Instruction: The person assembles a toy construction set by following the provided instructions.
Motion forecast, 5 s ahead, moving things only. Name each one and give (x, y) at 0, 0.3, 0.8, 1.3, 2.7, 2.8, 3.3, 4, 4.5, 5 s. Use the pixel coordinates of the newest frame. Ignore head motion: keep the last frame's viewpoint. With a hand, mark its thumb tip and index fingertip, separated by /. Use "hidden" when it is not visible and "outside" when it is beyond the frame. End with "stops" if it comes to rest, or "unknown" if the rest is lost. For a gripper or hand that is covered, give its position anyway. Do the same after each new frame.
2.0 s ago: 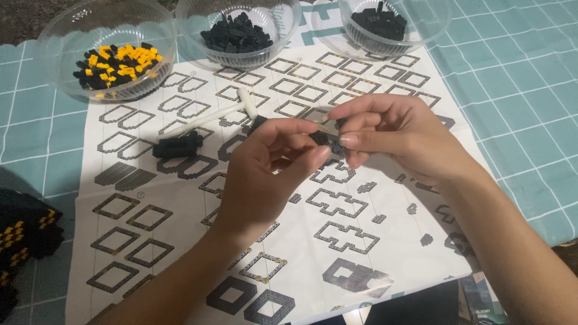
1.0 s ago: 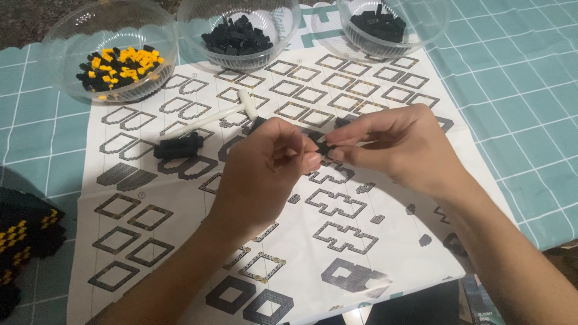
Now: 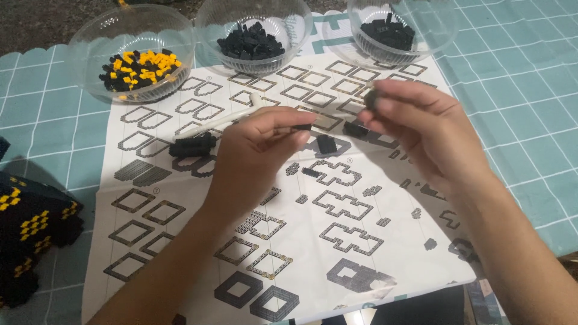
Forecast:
small black brick assembly: (371, 100) (364, 107) (333, 133) (333, 132) (333, 135) (333, 136) (349, 129) (346, 183) stops
flat black brick piece: (326, 144) (326, 144) (326, 144) (326, 144) (326, 144) (326, 144) (326, 144) (326, 144) (308, 152) (308, 140)
short black brick piece: (355, 130) (355, 130) hidden hidden hidden hidden hidden (351, 131) (348, 117) (327, 126)
left hand: (304, 133)/(314, 119) (307, 131)/(315, 113) (313, 139)/(317, 122) (316, 136)/(313, 124) (316, 137)/(311, 134) (315, 138)/(311, 134) (331, 145)/(323, 122) (301, 141)/(314, 124) (311, 156)/(314, 126) (299, 138)/(301, 109)
right hand: (383, 108)/(376, 87) (371, 118)/(367, 93) (347, 143)/(336, 125) (346, 144)/(343, 126) (346, 145)/(344, 129) (342, 148)/(333, 126) (361, 133)/(350, 121) (357, 138)/(349, 119) (353, 134)/(343, 108) (331, 143)/(324, 118)

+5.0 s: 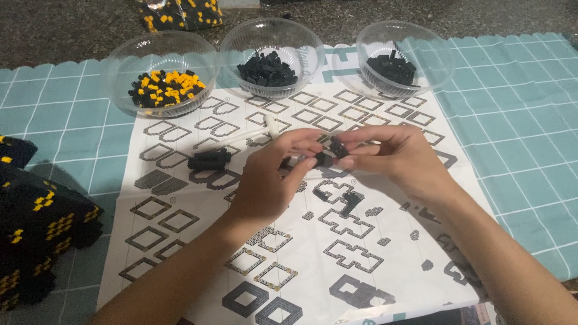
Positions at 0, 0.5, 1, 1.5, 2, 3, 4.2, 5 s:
small black brick assembly: (350, 201) (350, 201) (350, 201) (350, 201) (350, 201) (350, 201) (350, 201) (341, 177)
flat black brick piece: (322, 160) (320, 169) (318, 169) (320, 172) (319, 168) (321, 164) hidden hidden
short black brick piece: (338, 148) (352, 127) (349, 130) (344, 146) (344, 148) (334, 160) hidden hidden
chunky black brick block: (287, 163) (283, 158) (280, 152) (269, 147) stops
left hand: (311, 157)/(314, 132) (317, 171)/(325, 149) (280, 165)/(294, 129) (313, 179)/(329, 148) (310, 177)/(320, 143) (306, 162)/(315, 130) (341, 161)/(345, 148) (325, 162)/(335, 152)
right hand: (340, 163)/(334, 140) (364, 139)/(356, 123) (365, 140)/(357, 125) (357, 154)/(348, 131) (354, 161)/(349, 135) (347, 165)/(342, 146) (344, 161)/(329, 160) (351, 185)/(339, 178)

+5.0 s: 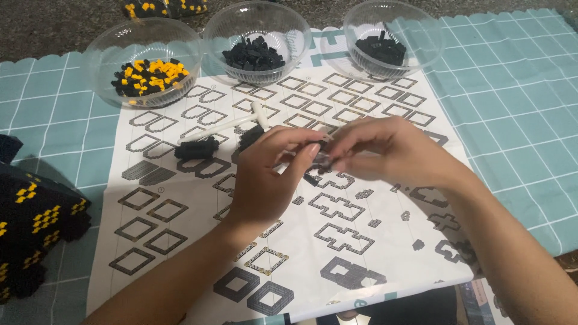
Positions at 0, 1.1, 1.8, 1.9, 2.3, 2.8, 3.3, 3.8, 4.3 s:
small black brick assembly: (327, 162) (320, 151) (319, 153) (322, 152) (321, 152) (324, 150) stops
right hand: (337, 170)/(326, 163) (328, 161)/(317, 140) (331, 156)/(316, 138) (333, 155)/(320, 142) (331, 162)/(321, 144) (334, 162)/(326, 142) stops

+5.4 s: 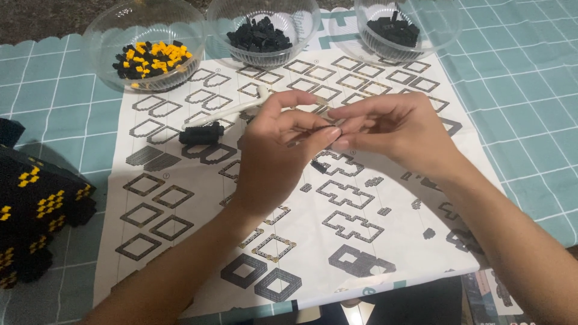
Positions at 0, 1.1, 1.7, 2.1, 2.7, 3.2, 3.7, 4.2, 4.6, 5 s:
small black brick assembly: (336, 134) (327, 134) (324, 138) (324, 137) (324, 136) (327, 133) (328, 134) (328, 139) stops
left hand: (334, 130)/(318, 104) (307, 137)/(322, 120) (314, 139)/(311, 127) (314, 136)/(308, 126) (316, 137)/(309, 126) (317, 138)/(315, 123) (318, 140)/(318, 126) (319, 146)/(321, 130) (317, 147)/(322, 132) (324, 145)/(323, 132)
right hand: (339, 146)/(329, 117) (343, 130)/(326, 125) (336, 137)/(321, 127) (335, 136)/(320, 125) (336, 136)/(321, 124) (335, 138)/(318, 122) (332, 141)/(316, 123) (336, 145)/(318, 126) (336, 143)/(318, 129) (332, 141)/(318, 134)

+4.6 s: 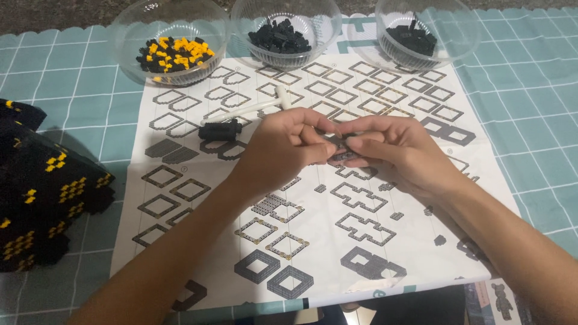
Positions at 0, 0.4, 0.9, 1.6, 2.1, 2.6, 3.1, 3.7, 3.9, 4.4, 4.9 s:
small black brick assembly: (340, 144) (342, 143) (344, 152) (350, 118) (346, 118) (347, 131) (352, 122) (350, 114) (355, 117) (357, 117) (353, 121)
left hand: (331, 149)/(337, 135) (339, 148)/(338, 135) (341, 149)/(338, 131) (345, 124)/(335, 99) (340, 127)/(336, 98) (353, 136)/(344, 127) (344, 132)/(339, 97) (338, 128)/(324, 106) (344, 134)/(331, 109) (347, 139)/(336, 109) (348, 143)/(341, 109)
right hand: (349, 147)/(333, 132) (346, 145)/(333, 137) (351, 147)/(339, 120) (362, 117)/(359, 108) (363, 110)/(355, 106) (363, 131)/(359, 122) (366, 116)/(361, 106) (374, 110)/(358, 102) (371, 109)/(359, 103) (377, 104)/(364, 118) (370, 107)/(360, 115)

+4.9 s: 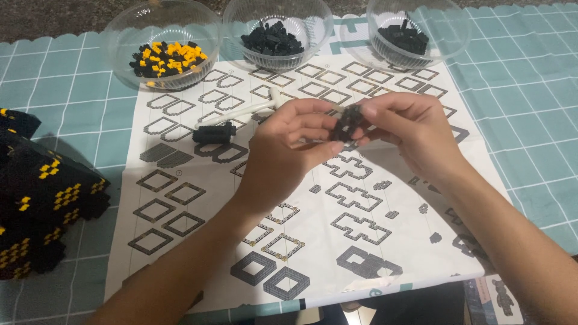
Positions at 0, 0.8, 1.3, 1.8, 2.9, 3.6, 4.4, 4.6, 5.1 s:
small black brick assembly: (347, 124) (330, 128) (335, 117) (335, 119) (336, 128) (340, 124) (306, 120) stops
left hand: (342, 146)/(334, 113) (325, 127)/(328, 114) (330, 121)/(337, 116) (327, 123)/(339, 119) (336, 143)/(332, 110) (348, 148)/(349, 108) (309, 128)/(292, 131) (309, 131)/(302, 149) (308, 125)/(304, 144)
right hand: (364, 110)/(354, 118) (321, 148)/(319, 117) (338, 136)/(331, 136) (336, 138)/(329, 137) (341, 128)/(338, 120) (343, 128)/(340, 128) (318, 123)/(307, 124) (318, 129)/(310, 147) (318, 123)/(305, 133)

